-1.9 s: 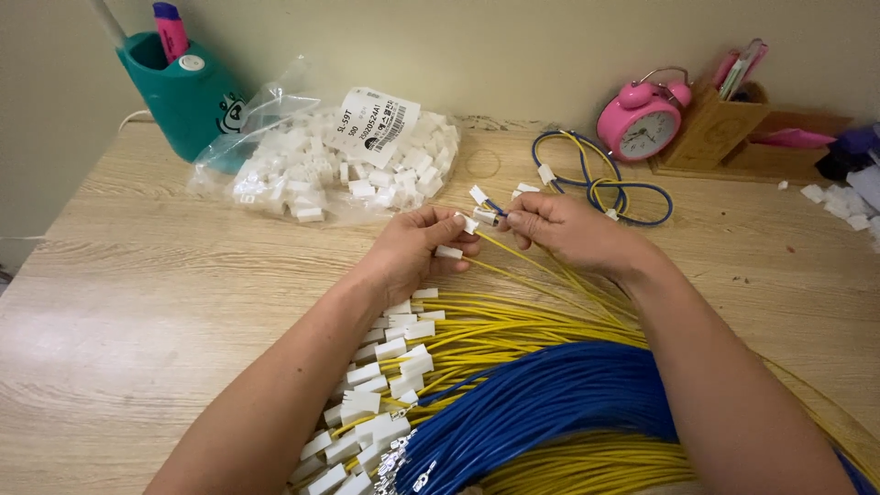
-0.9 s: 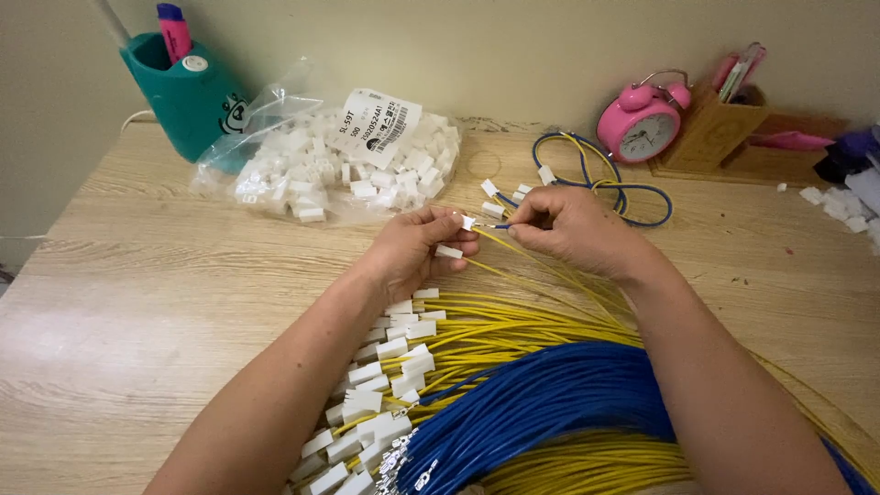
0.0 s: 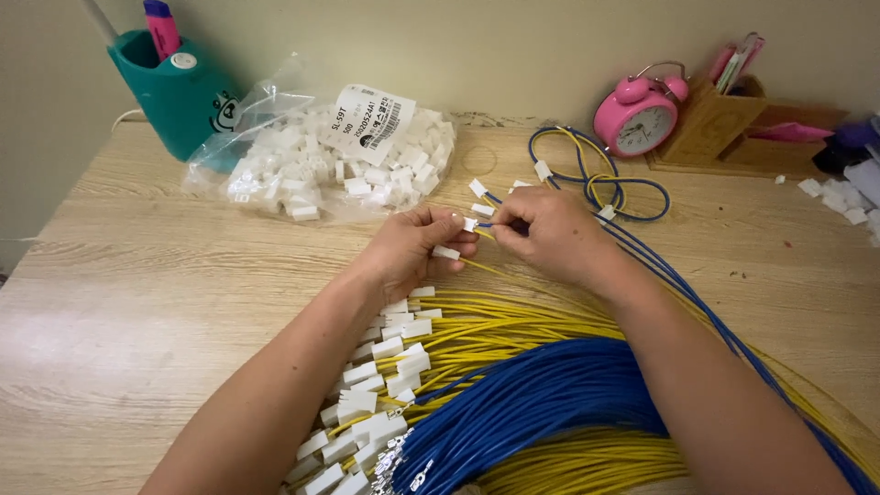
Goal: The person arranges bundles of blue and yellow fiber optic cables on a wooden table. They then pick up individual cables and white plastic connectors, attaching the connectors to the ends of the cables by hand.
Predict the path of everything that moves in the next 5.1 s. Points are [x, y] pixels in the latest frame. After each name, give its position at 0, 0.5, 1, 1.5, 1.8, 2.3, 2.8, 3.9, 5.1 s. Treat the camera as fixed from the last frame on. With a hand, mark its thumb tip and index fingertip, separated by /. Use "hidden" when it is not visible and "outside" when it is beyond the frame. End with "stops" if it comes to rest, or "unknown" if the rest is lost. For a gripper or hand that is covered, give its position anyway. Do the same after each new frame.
yellow cable with white connector: [484, 234] [483, 233] [506, 225] hidden hidden hidden hidden hidden hidden
blue cable with metal terminal: [488, 224] [486, 221] [512, 222] hidden hidden hidden hidden hidden hidden
yellow cable with white connector: [478, 265] [481, 265] [485, 256] [482, 235] [477, 236] [491, 243] stops
blue cable with metal terminal: hidden hidden hidden hidden hidden [439, 394] [490, 206] [488, 221] [498, 228]
left hand: [464, 219]/[458, 226] [464, 221]/[462, 225] [451, 240]/[456, 207] [460, 219]/[464, 214] [462, 218]/[467, 218] [460, 220]/[465, 213] [455, 224]/[466, 214] [465, 228]/[468, 221] [454, 231]/[465, 221]
right hand: [495, 227]/[503, 233] [496, 219]/[497, 224] [526, 205]/[510, 186] [490, 246]/[493, 252] [485, 253]/[485, 245] [458, 392]/[469, 382] [499, 211]/[497, 215] [501, 219]/[498, 221] [513, 226]/[518, 228]

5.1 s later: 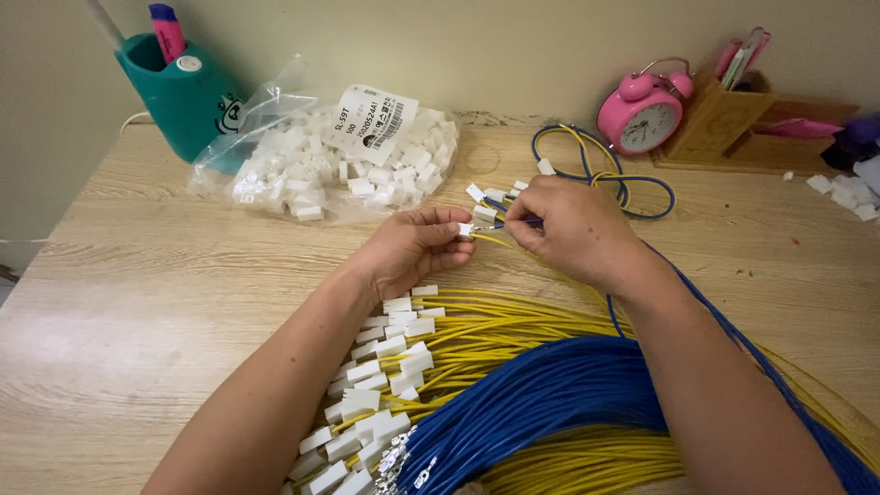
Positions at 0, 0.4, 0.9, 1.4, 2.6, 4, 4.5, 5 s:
blue cable with metal terminal: [499, 227] [497, 227] [493, 226] [492, 230] [481, 227] hidden hidden hidden
yellow cable with white connector: hidden hidden hidden hidden hidden [473, 225] [470, 246] [467, 255]
left hand: [456, 230]/[467, 220] [456, 228]/[467, 219] [454, 227]/[467, 218] [454, 227]/[464, 218] [460, 226]/[467, 212] [429, 182]/[454, 192] [442, 194]/[447, 202] [458, 206]/[452, 214]
right hand: [515, 224]/[520, 226] [510, 226]/[519, 229] [505, 222]/[513, 227] [505, 227]/[513, 229] [486, 225]/[486, 223] [490, 237]/[493, 239] [496, 233]/[497, 227] [493, 237]/[493, 224]

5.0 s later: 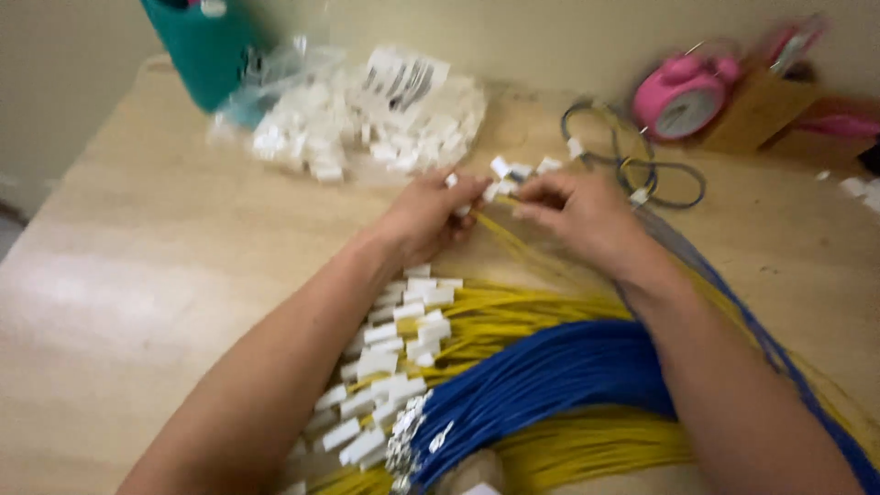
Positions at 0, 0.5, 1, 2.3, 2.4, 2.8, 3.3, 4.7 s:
yellow cable with white connector: [491, 227] [491, 221] [456, 182] [495, 218] stops
blue cable with metal terminal: hidden hidden [491, 214] [522, 176] [524, 179] [523, 190] [523, 192] [516, 202]
blue cable with metal terminal: hidden hidden [493, 209] [547, 155] [549, 157] [541, 164] [526, 179] [518, 182]
left hand: [486, 175]/[478, 184] [488, 176]/[485, 182] [489, 179]/[482, 182] [489, 184]/[491, 177] [489, 184]/[492, 176] [486, 184]/[491, 177] [490, 188]/[491, 180] [496, 196]/[489, 192]
right hand: [520, 211]/[520, 197] [481, 386]/[473, 375] [514, 223]/[505, 230] [538, 188]/[539, 185] [543, 191]/[543, 187] [539, 197]/[540, 193] [532, 196]/[537, 193] [519, 196]/[524, 197]

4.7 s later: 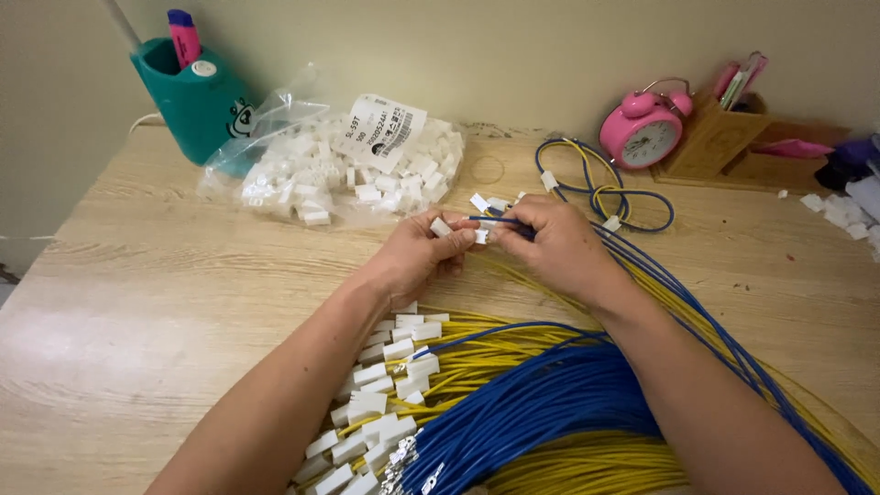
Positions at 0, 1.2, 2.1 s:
yellow cable with white connector: [490, 241] [518, 236] hidden
yellow cable with white connector: [474, 253] [483, 235] [499, 247]
blue cable with metal terminal: [495, 237] [521, 231] hidden
blue cable with metal terminal: [495, 219] [505, 188] [495, 219]
left hand: [476, 232]/[470, 228] [464, 219]/[462, 202] [466, 209]/[470, 197]
right hand: [496, 232]/[501, 232] [510, 192]/[503, 185] [486, 235]/[491, 238]

